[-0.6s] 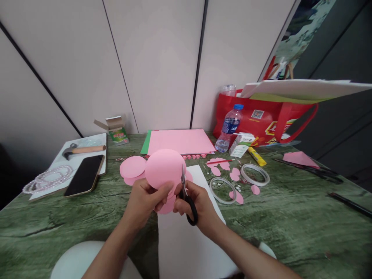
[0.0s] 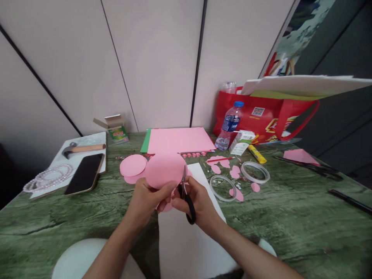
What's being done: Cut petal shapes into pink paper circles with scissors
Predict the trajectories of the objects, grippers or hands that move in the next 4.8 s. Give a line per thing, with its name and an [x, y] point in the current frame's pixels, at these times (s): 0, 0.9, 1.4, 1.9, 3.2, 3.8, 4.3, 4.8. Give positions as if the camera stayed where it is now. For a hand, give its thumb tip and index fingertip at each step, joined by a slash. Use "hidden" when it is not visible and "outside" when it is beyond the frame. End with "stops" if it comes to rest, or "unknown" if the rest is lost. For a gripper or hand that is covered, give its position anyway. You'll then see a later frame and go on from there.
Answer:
left hand: [175, 183]/[168, 201] [171, 182]/[163, 199] [173, 181]/[165, 202] [174, 184]/[165, 202] [173, 183]/[164, 199] [169, 181]/[161, 197] [169, 180]/[163, 198] [172, 185]/[164, 199]
right hand: [171, 205]/[178, 190] [173, 202]/[178, 191] [170, 205]/[177, 190] [170, 204]/[180, 187] [171, 203]/[179, 180] [173, 199]/[180, 180] [169, 205]/[175, 184] [168, 208]/[178, 180]

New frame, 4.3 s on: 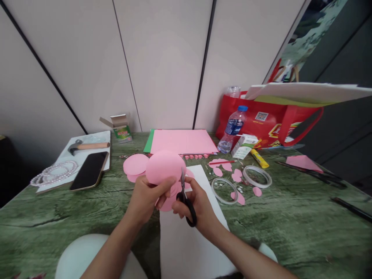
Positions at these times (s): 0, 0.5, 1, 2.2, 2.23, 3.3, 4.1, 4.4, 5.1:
left hand: [174, 179]/[167, 196] [176, 184]/[168, 197] [175, 182]/[166, 196] [175, 183]/[166, 198] [175, 183]/[167, 198] [175, 184]/[164, 197] [174, 183]/[164, 194] [173, 182]/[163, 195] [177, 186]/[169, 200]

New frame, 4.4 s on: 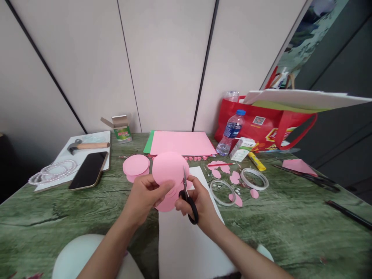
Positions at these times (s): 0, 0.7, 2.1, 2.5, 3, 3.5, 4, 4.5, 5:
left hand: [174, 183]/[163, 195] [177, 186]/[169, 200] [175, 187]/[169, 197] [174, 185]/[168, 196] [170, 180]/[163, 191] [174, 183]/[164, 198] stops

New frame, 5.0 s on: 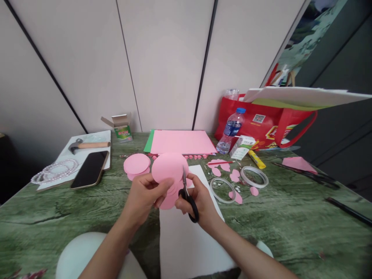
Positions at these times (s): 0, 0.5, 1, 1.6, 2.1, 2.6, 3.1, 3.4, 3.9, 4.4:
right hand: [173, 203]/[182, 179] [170, 204]/[179, 182] [172, 203]/[180, 179] [172, 202]/[179, 181] [171, 203]/[179, 180] [169, 206]/[177, 183] [171, 205]/[180, 179] [171, 206]/[181, 180] [171, 206]/[181, 181] [169, 210]/[177, 181]

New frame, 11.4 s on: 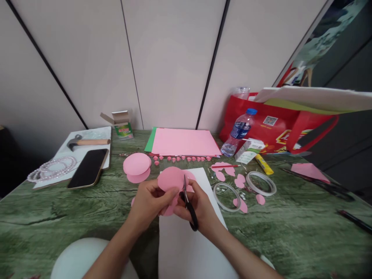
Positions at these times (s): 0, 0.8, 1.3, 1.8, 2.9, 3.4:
black-handled scissors: [187, 201] [188, 204] [185, 209] [187, 208] stops
left hand: [179, 189]/[174, 198] [174, 188]/[167, 198] [177, 192]/[170, 206] stops
right hand: [172, 213]/[180, 186] [174, 213]/[181, 188] [169, 221]/[178, 190] [172, 219]/[177, 200] [170, 222]/[177, 205] [172, 219]/[178, 202]

